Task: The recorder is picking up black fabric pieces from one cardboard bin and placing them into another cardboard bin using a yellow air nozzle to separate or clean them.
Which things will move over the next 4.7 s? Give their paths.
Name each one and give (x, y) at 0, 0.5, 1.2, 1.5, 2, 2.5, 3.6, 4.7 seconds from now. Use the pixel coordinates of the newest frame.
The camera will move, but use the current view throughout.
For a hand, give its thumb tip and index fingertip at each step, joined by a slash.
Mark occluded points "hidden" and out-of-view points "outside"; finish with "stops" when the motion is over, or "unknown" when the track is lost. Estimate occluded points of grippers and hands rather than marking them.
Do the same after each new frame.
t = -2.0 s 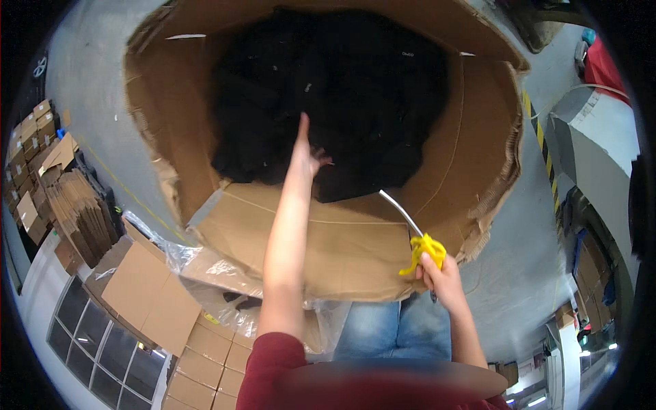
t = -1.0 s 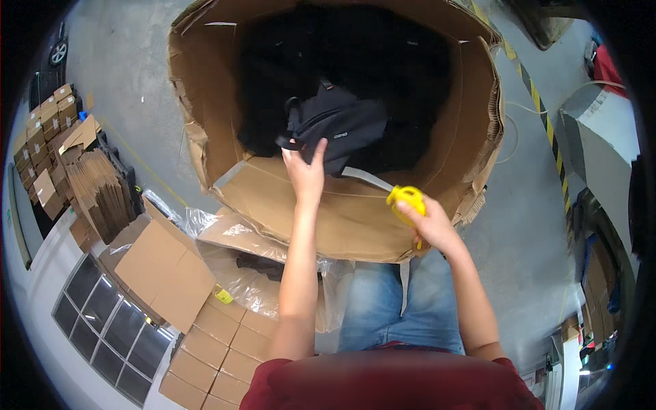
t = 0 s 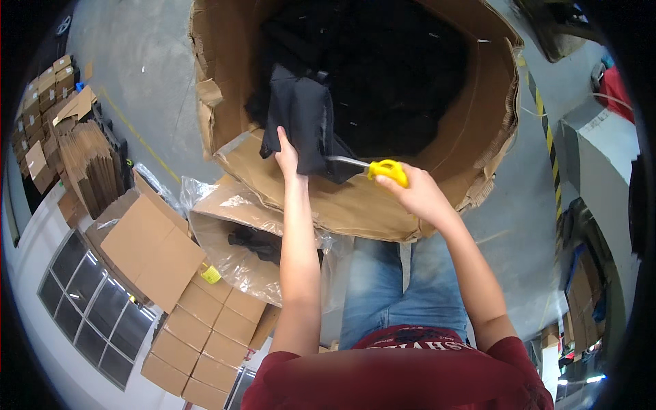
yellow air blow gun: (387, 171) (406, 165) (394, 178) (399, 168) (411, 156) (394, 169) (440, 159) (383, 182)
bunch of black fabric pouches: (304, 121) (287, 142) (304, 142) (298, 141) (304, 121) (269, 158) hidden hidden
left hand: (274, 127)/(289, 127) (280, 133)/(282, 119) (292, 142)/(303, 139) (296, 138)/(302, 134) (292, 132)/(287, 139) (272, 158)/(279, 171) (361, 92)/(368, 70) (296, 161)/(301, 165)
right hand: (379, 173)/(389, 167) (391, 182)/(398, 176) (390, 184)/(399, 179) (391, 178)/(401, 171) (396, 167)/(407, 164) (389, 174)/(392, 176) (434, 157)/(424, 168) (380, 179)/(383, 195)

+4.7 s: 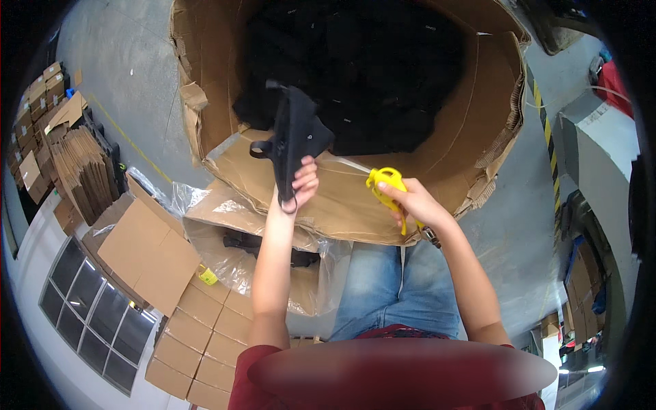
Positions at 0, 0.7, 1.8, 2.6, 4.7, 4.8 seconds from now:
yellow air blow gun: (385, 183) (432, 164) (428, 163) (408, 176) (437, 165) (438, 165)
black fabric pouch: hidden hidden (323, 93) (226, 278) hidden hidden
left hand: (294, 161)/(300, 166) (355, 100)/(351, 90) (332, 98)/(312, 68) (218, 280)/(223, 278) (333, 126)/(327, 122) (367, 97)/(359, 95)
right hand: (382, 181)/(385, 197) (425, 161)/(420, 180) (416, 168)/(413, 177) (404, 176)/(399, 190) (438, 163)/(426, 172) (437, 163)/(425, 173)

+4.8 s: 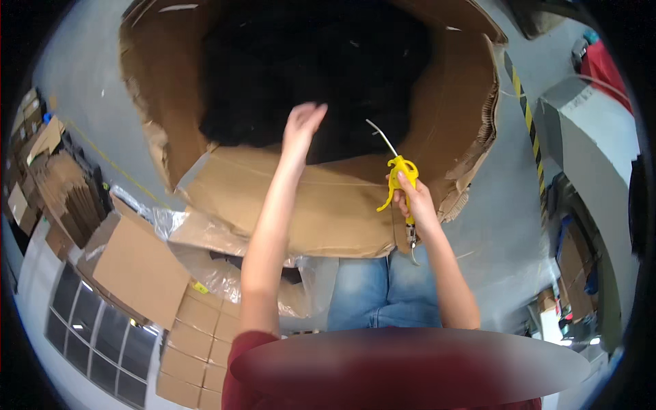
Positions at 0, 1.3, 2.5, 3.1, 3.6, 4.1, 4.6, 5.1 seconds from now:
yellow air blow gun: (403, 173) (358, 204) (382, 202) (389, 194) (419, 197) (413, 211) (393, 201) (369, 207)
black fabric pouch: hidden (288, 148) (269, 171) (254, 239) hidden hidden hidden hidden
black fabric pouch: hidden hidden hidden hidden hidden hidden (344, 105) (276, 139)
left hand: (321, 110)/(314, 106) (259, 131)/(274, 129) (264, 153)/(279, 144) (236, 219)/(236, 209) (315, 152)/(313, 152) (357, 101)/(332, 102) (329, 129)/(315, 107) (264, 145)/(257, 130)
right hand: (401, 172)/(389, 181) (350, 211)/(353, 205) (364, 215)/(368, 221) (378, 201)/(382, 194) (410, 200)/(405, 194) (402, 215)/(400, 208) (397, 200)/(395, 199) (352, 220)/(354, 216)

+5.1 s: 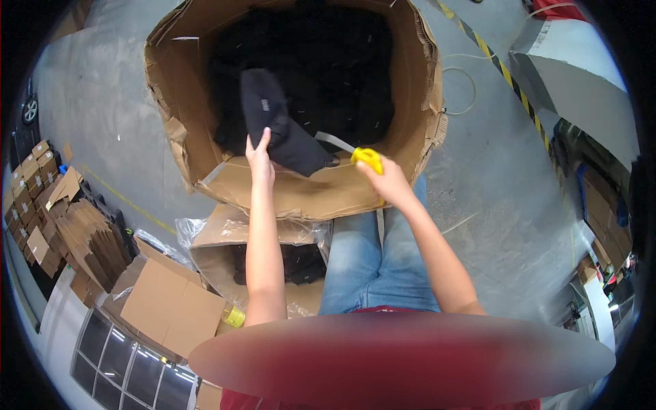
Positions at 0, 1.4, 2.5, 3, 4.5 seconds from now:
yellow air blow gun: (368, 160) (390, 156) (348, 138) (344, 163) (371, 141)
bunch of black fabric pouches: hidden hidden (275, 142) (273, 150) (258, 147)
left hand: (269, 130)/(262, 122) (366, 123)/(340, 93) (252, 135)/(263, 149) (255, 151)/(268, 143) (254, 140)/(263, 137)
right hand: (355, 173)/(359, 175) (382, 156)/(387, 153) (338, 149)/(349, 150) (336, 159)/(345, 157) (362, 137)/(368, 145)

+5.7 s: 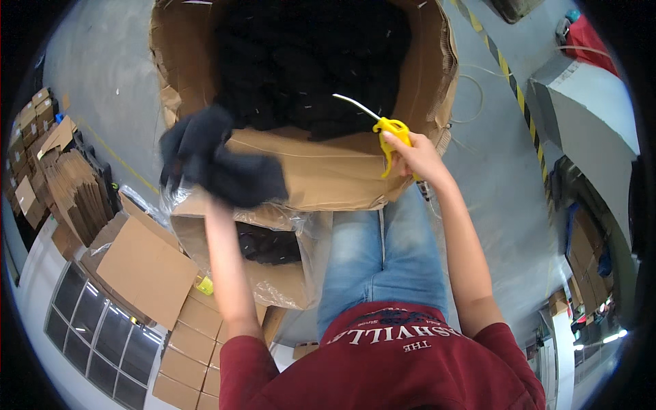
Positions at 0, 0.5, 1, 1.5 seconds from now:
yellow air blow gun: (394, 134) (417, 126) (418, 143) (403, 127)
left hand: (222, 165)/(225, 152) (213, 190)/(203, 185) (304, 64)/(320, 51) (315, 84)/(295, 68)
right hand: (387, 136)/(394, 148) (408, 125)/(407, 140) (405, 143)/(409, 144) (392, 130)/(395, 137)

